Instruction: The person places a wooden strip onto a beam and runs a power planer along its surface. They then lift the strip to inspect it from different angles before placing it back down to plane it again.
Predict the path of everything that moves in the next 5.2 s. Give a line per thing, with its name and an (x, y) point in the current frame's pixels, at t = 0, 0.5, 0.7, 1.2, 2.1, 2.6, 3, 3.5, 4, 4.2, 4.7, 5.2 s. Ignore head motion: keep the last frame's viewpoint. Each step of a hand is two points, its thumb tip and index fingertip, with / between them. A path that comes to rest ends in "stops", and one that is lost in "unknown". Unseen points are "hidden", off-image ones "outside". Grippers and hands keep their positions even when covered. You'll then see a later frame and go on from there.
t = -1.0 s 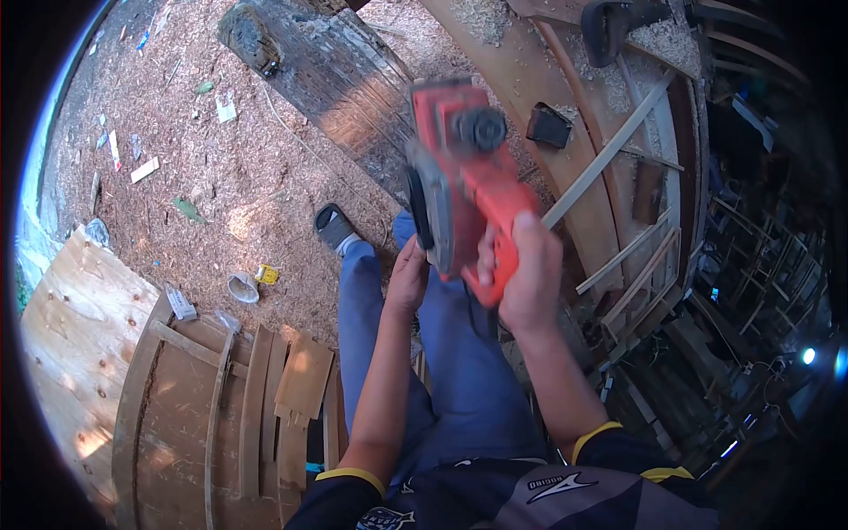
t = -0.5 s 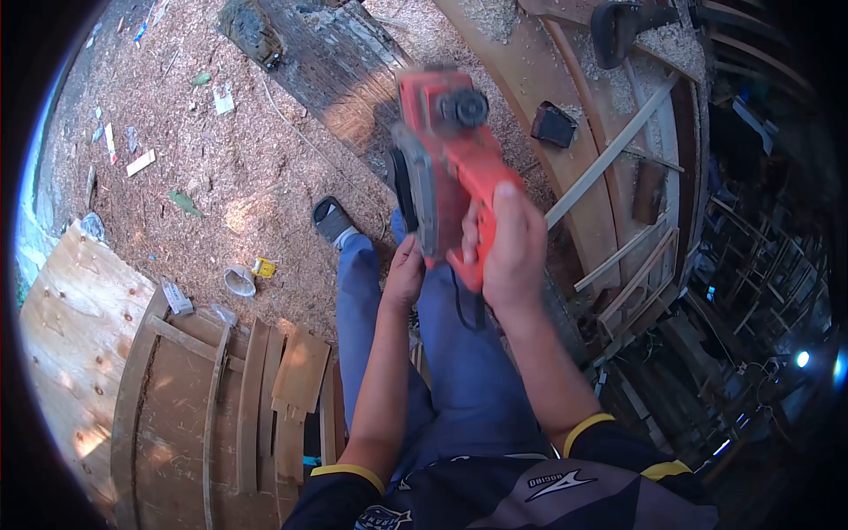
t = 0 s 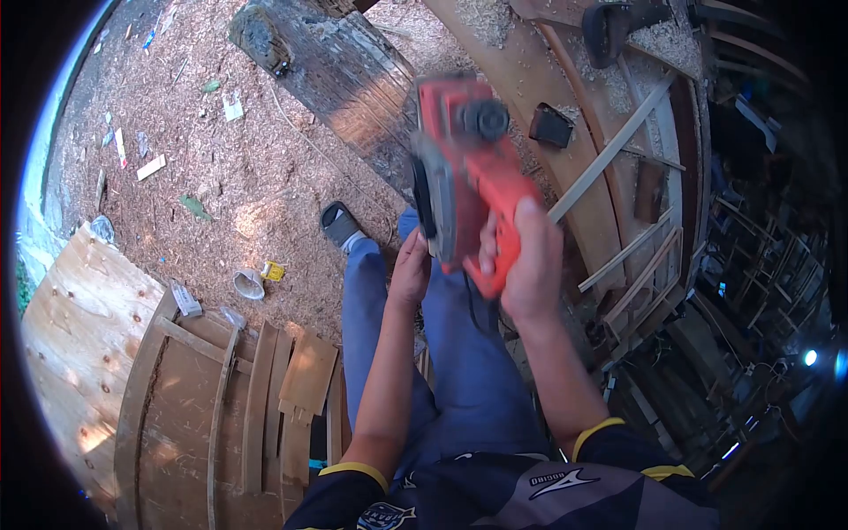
red and grey power planer: (468, 179) (440, 145) (445, 90) (457, 219) (458, 213) (439, 84) (461, 203) (433, 125) (452, 203) (444, 197) (469, 62) (528, 153)
thin pale wooden strip: hidden hidden (428, 212) (421, 115) (419, 110) (426, 210) (419, 98) (428, 240) (421, 98) (418, 96) (423, 175) (400, 170)
left hand: (422, 232)/(438, 225) (421, 232)/(436, 227) (422, 230)/(435, 240) (422, 244)/(433, 237) (423, 244)/(432, 234) (418, 229)/(434, 237) (419, 233)/(431, 227) (416, 227)/(434, 229) (417, 232)/(431, 226) (425, 238)/(431, 225) (423, 237)/(432, 250) (417, 249)/(419, 253)
right hand: (528, 197)/(496, 227) (498, 145)/(467, 179) (509, 61)/(469, 97) (501, 248)/(477, 272) (504, 242)/(479, 267) (513, 54)/(473, 90) (516, 231)/(485, 255) (502, 109)/(468, 147) (513, 222)/(480, 248) (502, 222)/(468, 246) (560, 53)/(503, 70) (590, 145)/(549, 153)

